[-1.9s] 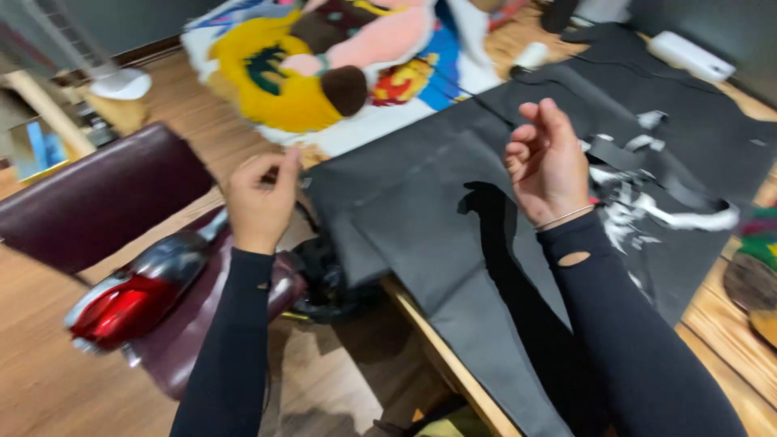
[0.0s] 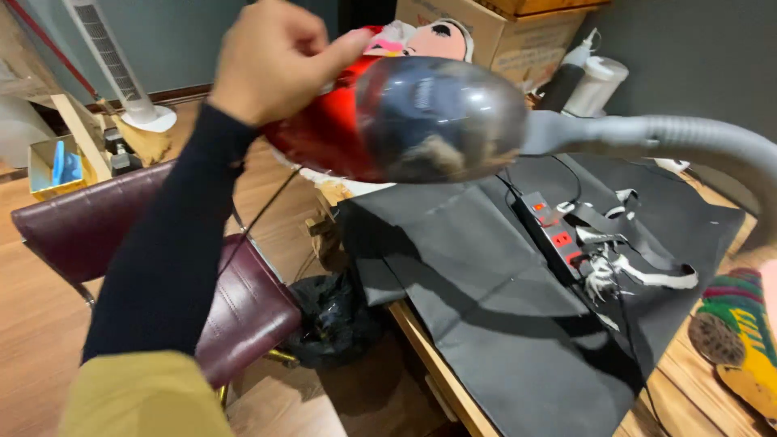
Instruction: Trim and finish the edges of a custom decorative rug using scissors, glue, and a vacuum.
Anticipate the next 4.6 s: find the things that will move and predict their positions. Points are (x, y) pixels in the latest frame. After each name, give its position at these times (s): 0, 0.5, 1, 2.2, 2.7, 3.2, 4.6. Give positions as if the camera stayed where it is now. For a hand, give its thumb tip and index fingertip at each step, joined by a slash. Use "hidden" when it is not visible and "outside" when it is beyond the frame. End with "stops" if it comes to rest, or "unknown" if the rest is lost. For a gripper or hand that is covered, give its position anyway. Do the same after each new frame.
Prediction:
red handheld vacuum cleaner: (388, 115) (342, 136) (281, 264) (393, 240) (435, 255) (417, 274) (416, 277)
gray vacuum hose with nozzle: (716, 143) (623, 188) (497, 327) (544, 384) (582, 385) (541, 380) hidden
black vacuum power cord: (257, 218) (220, 291) (162, 320) (332, 264) (382, 390) (305, 236) (305, 236)
maroon swivel chair: (225, 279) (225, 279) (225, 279) (225, 279) (225, 279) (152, 314) (111, 301)
left hand: (353, 41)/(314, 73) (311, 82)/(319, 82) (260, 142)/(250, 166) outside outside (275, 340)/(278, 331) (218, 374)/(216, 372)

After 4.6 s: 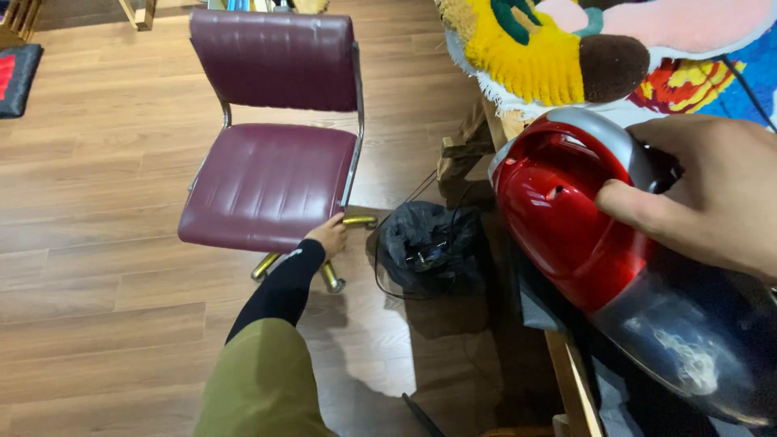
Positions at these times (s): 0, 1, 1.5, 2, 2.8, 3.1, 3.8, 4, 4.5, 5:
red handheld vacuum cleaner: (631, 261) outside outside outside (726, 177) outside outside outside (732, 267) (744, 293)
black vacuum power cord: (379, 261) (388, 201) (413, 60) (449, 31) outside outside (640, 228) (632, 233) (678, 388) outside
maroon swivel chair: (273, 158) (253, 162) (253, 162) (253, 162) (253, 162) (253, 162) (253, 162) (253, 162) (253, 162) hidden
left hand: (336, 247)/(335, 245) (366, 231)/(360, 228) outside outside outside unknown
right hand: (605, 201)/(617, 159) outside outside outside (770, 150)/outside outside outside outside (759, 247)/outside outside

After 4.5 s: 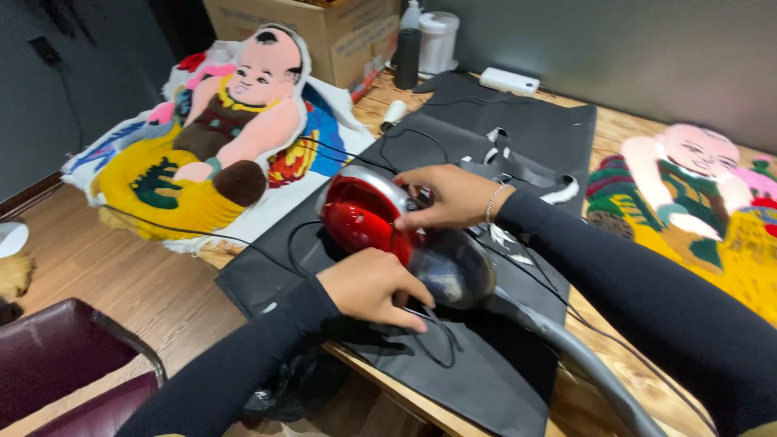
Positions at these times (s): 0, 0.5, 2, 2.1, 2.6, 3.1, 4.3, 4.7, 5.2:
red handheld vacuum cleaner: (407, 243) (415, 254) (386, 266) (396, 270) (402, 265) (396, 264) (391, 254) (389, 257) (401, 261)
gray vacuum hose with nozzle: (601, 382) outside outside outside outside outside outside outside outside
black vacuum power cord: (437, 330) (443, 385) stops
left hand: (422, 330)/(425, 304) (451, 225)/(444, 218) (413, 225)/(392, 215) (428, 231)/(407, 217) (429, 230)/(411, 217) (421, 227)/(402, 218) (410, 212)/(396, 223) (407, 213)/(396, 220) (427, 221)/(414, 220)
right hand: (402, 227)/(397, 181) (682, 369)/(688, 334) outside outside outside (764, 408)/outside outside outside outside

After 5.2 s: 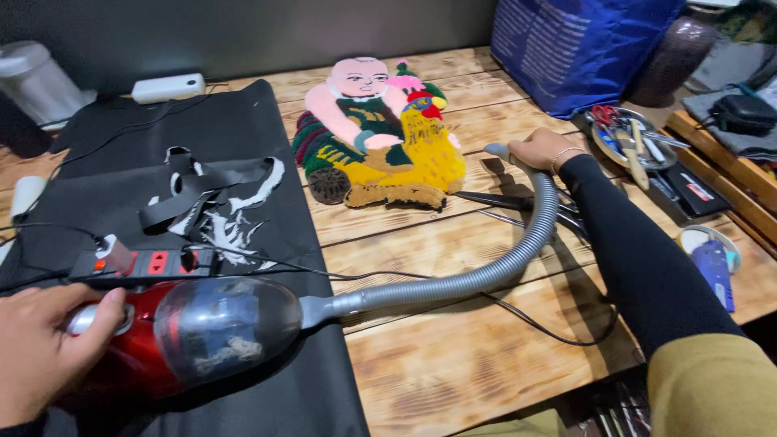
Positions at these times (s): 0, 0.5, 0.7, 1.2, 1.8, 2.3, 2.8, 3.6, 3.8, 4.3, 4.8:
red handheld vacuum cleaner: (168, 337) (163, 353) (149, 353) stops
gray vacuum hose with nozzle: (486, 279) (507, 341) (493, 342) (491, 333) (524, 383) (543, 304) stops
tufted rug of a child riding a rooster: (379, 137) (379, 137) (379, 137) (379, 137) (379, 137) (374, 131) (384, 125) (385, 122) (387, 123) (389, 122) (394, 122)
large black tailor's shears: (522, 205) (522, 205) (522, 205) (522, 205) (522, 205) (522, 205) (512, 118) (556, 124) (571, 129) (569, 150) (564, 147)
left hand: (124, 296)/(108, 305) (94, 314)/(71, 318) (86, 316)/(54, 326) (110, 316)/(61, 339) (301, 212)/(269, 210) (413, 201)/(425, 177) (423, 184)/(421, 174) (420, 158)/(419, 147) (423, 167)/(423, 156) (460, 171)/(452, 159) (460, 167)/(452, 162)
right hand: (511, 149)/(530, 156) (444, 213)/(432, 205) (416, 234)/(403, 225) (439, 179)/(444, 187) (481, 220)/(512, 230) (513, 202)/(520, 200) (519, 206)/(518, 190) (545, 160)/(547, 154) (552, 138)/(559, 140) (549, 144)/(559, 154) (542, 137)/(549, 144)

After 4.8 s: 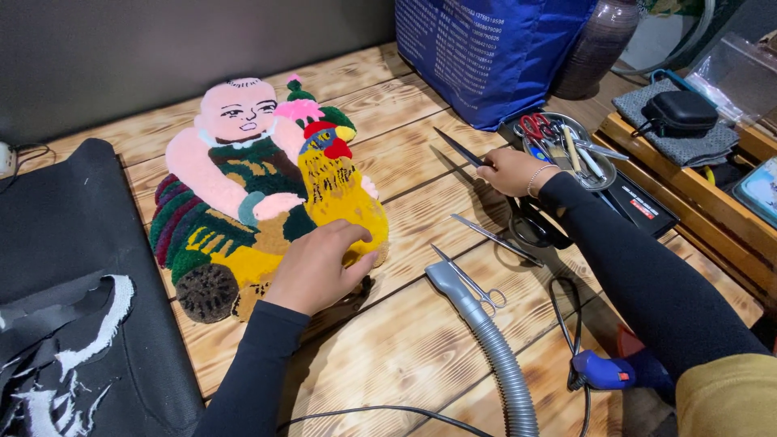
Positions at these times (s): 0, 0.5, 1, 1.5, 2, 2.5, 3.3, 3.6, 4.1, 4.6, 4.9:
gray vacuum hose with nozzle: (507, 370) (507, 370) (507, 370) (507, 370) (507, 370) (519, 388) outside outside outside (508, 433) outside
large black tailor's shears: (504, 188) (474, 162) (484, 168) stops
left hand: (375, 257)/(364, 246) (364, 306)/(354, 256) (312, 257)/(280, 210) (307, 270)/(260, 220) (288, 263)/(252, 217) outside/(49, 422) outside outside outside (181, 315)/(180, 280) (261, 269)/(256, 233)
right hand: (476, 172)/(485, 176) (462, 156)/(474, 158) (413, 214)/(419, 194) (345, 222)/(348, 190) (352, 263)/(346, 218) (434, 316)/(433, 264) (322, 285)/(328, 310) (264, 318)/(289, 325) (304, 328)/(338, 331) (331, 322)/(371, 331) (297, 320)/(333, 324)

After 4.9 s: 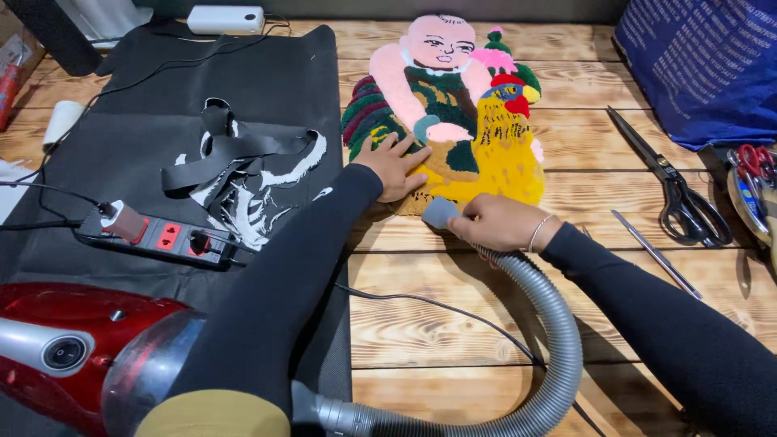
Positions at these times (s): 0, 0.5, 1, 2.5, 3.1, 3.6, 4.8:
gray vacuum hose with nozzle: (552, 401) (572, 379) (588, 368) (611, 370) (617, 381) (616, 376) (600, 350)
left hand: (426, 177)/(429, 148) (421, 174)/(426, 149) (422, 174)/(424, 148) (456, 213)/(457, 147) (460, 205)/(463, 150) (478, 297)/(504, 267) (425, 185)/(439, 157)
right hand: (453, 223)/(474, 242) (441, 227)/(467, 233) (469, 242)/(498, 247) (534, 243)/(551, 259) (538, 252)/(544, 265) (551, 238)/(555, 256) (487, 254)/(504, 260)

